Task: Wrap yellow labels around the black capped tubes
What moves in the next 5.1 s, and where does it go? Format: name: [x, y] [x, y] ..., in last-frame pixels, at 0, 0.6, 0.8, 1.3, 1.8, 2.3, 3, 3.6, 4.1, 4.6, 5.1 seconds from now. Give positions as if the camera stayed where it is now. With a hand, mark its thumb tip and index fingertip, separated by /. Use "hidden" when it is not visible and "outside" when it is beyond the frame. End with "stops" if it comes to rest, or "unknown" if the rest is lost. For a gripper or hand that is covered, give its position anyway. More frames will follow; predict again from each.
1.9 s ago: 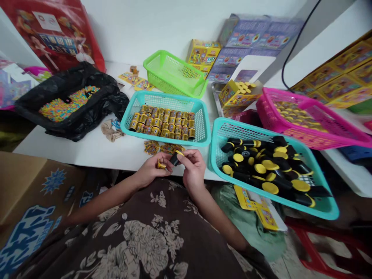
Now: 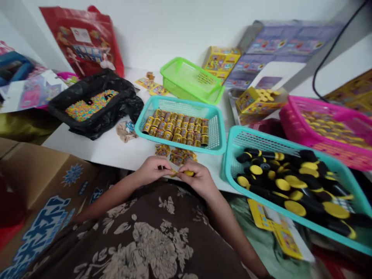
black tube with yellow cap: [188, 174] [186, 169] [185, 168] [183, 167] [183, 166] [183, 170] [182, 170] [178, 166] stops
yellow printed label: [173, 173] [177, 173] [177, 171] [174, 175] [175, 176] [180, 175] [180, 172] [175, 169] [175, 167] [177, 161] [178, 160]
left hand: [177, 173]/[171, 175] [181, 175]/[174, 174] [181, 176]/[175, 173] [181, 174]/[178, 171] [181, 172]/[178, 172] [181, 169]/[182, 169] [183, 167]/[184, 168] [179, 158]/[180, 162] [180, 157]/[179, 157] [178, 155]/[179, 156] [179, 156]/[180, 159]
right hand: [178, 173]/[179, 175] [190, 164]/[187, 160] [186, 163]/[186, 159] [184, 161]/[183, 158] [182, 162]/[185, 159] [181, 161]/[183, 160] [185, 165]/[184, 162] [180, 168]/[181, 161] [180, 170]/[182, 159] [179, 168]/[178, 158] [181, 168]/[179, 159]

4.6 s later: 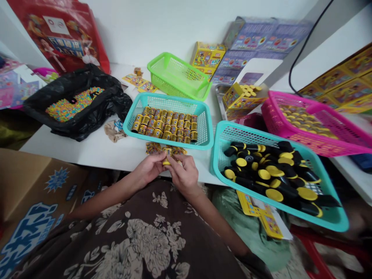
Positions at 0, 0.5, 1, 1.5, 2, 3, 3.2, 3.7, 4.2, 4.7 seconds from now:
black tube with yellow cap: [167, 160] [168, 161] [168, 161] [168, 161] [168, 163] [175, 160] [174, 130] [173, 132] [172, 134] [171, 136]
yellow printed label: [166, 158] [167, 158] [167, 158] [167, 160] [167, 162] [175, 160] [174, 130] hidden hidden hidden
left hand: [167, 152]/[169, 153] [168, 154]/[170, 156] [168, 153]/[170, 155] [169, 156]/[170, 161] [170, 156]/[169, 159] [178, 163]/[172, 158] [177, 138]/[178, 131] [180, 135]/[173, 134] [173, 139]/[175, 134] [143, 131]/[141, 140]
right hand: [169, 165]/[167, 156] [171, 165]/[168, 156] [170, 165]/[168, 156] [171, 165]/[168, 160] [172, 163]/[168, 159] [183, 158]/[180, 153] [181, 158]/[179, 155] [179, 159]/[178, 160] [182, 159]/[182, 160] [186, 161]/[185, 160]

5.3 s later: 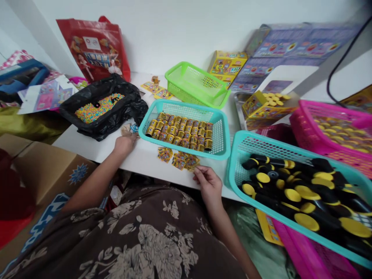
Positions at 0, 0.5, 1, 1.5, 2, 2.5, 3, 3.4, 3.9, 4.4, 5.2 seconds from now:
black tube with yellow cap: hidden hidden [270, 191] [278, 181] [183, 169] [185, 171] [184, 172] [188, 172] [187, 166] stops
yellow printed label: hidden hidden [167, 152] [163, 153] [167, 154] [173, 159] [177, 159] [178, 162] [178, 166] [177, 169] [176, 171]
left hand: [137, 139]/[137, 136] [138, 141]/[137, 139] [170, 153]/[165, 152] [165, 152]/[161, 153] [172, 157]/[167, 151] [175, 159]/[170, 158] [182, 162]/[173, 163] [180, 163]/[175, 163] [182, 172]/[174, 168] [181, 174]/[174, 170] [179, 167]/[176, 172]
right hand: [196, 169]/[196, 169] [234, 184]/[231, 183] [263, 199]/[267, 196] [276, 177]/[273, 169] [183, 166]/[184, 162] [185, 169]/[184, 160] [180, 165]/[180, 164] [187, 166]/[185, 163] [190, 166]/[193, 160] [188, 163]/[189, 161] [191, 162]/[192, 162]

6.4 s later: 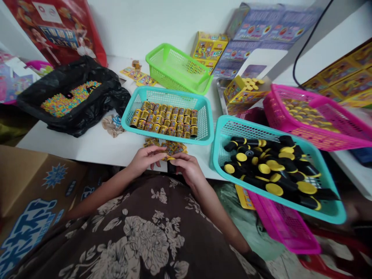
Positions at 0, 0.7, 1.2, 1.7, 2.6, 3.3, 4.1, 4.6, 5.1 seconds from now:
black tube with yellow cap: [171, 164] [174, 158] [171, 160] [170, 159] [173, 159] [170, 158] [167, 159] stops
yellow printed label: [166, 157] [165, 164] [164, 162] [165, 162] [166, 167] [166, 166] [164, 166] stops
left hand: [166, 155]/[167, 151] [170, 166]/[163, 165] [168, 167]/[165, 163] [168, 167]/[168, 163] [170, 163]/[172, 159] [169, 160]/[171, 160] [171, 163]/[172, 159] [168, 156]/[167, 157] [169, 155]/[164, 159]
right hand: [171, 160]/[171, 159] [176, 156]/[178, 151] [171, 156]/[173, 153] [170, 157]/[174, 155] [172, 156]/[177, 156] [169, 153]/[174, 154] [169, 153]/[172, 157] [170, 158]/[171, 158] [171, 159]/[174, 157]

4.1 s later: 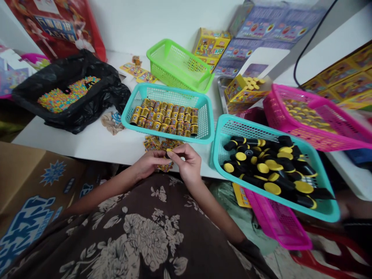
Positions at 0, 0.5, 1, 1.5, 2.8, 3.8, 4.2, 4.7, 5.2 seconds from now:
black tube with yellow cap: [168, 157] [166, 158] [167, 159] [168, 155] [168, 154] [169, 154] [168, 155] [170, 154] [196, 136]
yellow printed label: [165, 164] [163, 161] [164, 162] [164, 157] [166, 151] [169, 152] [168, 153] [170, 154] [194, 136]
left hand: [171, 161]/[173, 158] [169, 154]/[168, 155] [170, 153]/[164, 157] [166, 146]/[167, 152] [166, 145]/[168, 148] [170, 149]/[171, 150] [171, 150]/[166, 148] [167, 148]/[166, 146] [159, 146]/[157, 147]
right hand: [170, 152]/[173, 155] [171, 157]/[172, 156] [171, 157]/[175, 155] [169, 158]/[172, 154] [170, 157]/[169, 148] [171, 158]/[168, 151] [167, 160]/[169, 148] [167, 158]/[169, 147] [193, 135]/[197, 127]

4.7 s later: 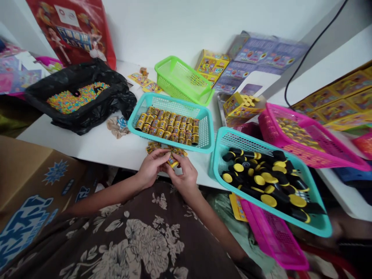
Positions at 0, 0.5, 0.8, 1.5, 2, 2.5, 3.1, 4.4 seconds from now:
black tube with yellow cap: [173, 160] [198, 145] [186, 139] stops
yellow printed label: [173, 160] [197, 145] [185, 139] stops
yellow printed label: hidden hidden hidden [155, 152] [152, 150] [177, 165] [175, 163] [168, 165]
left hand: [171, 155]/[169, 153] [163, 152]/[160, 153] [156, 148]/[151, 149] [152, 146]/[150, 149] [148, 145]/[147, 147] [175, 165]/[169, 171] [177, 166]/[168, 164] [174, 166]/[170, 163]
right hand: [170, 164]/[173, 154] [196, 144]/[199, 137] [184, 136]/[185, 135] [166, 158]/[166, 158] [155, 160]/[156, 151] [187, 163]/[184, 165] [224, 153]/[227, 152] [175, 157]/[186, 156]

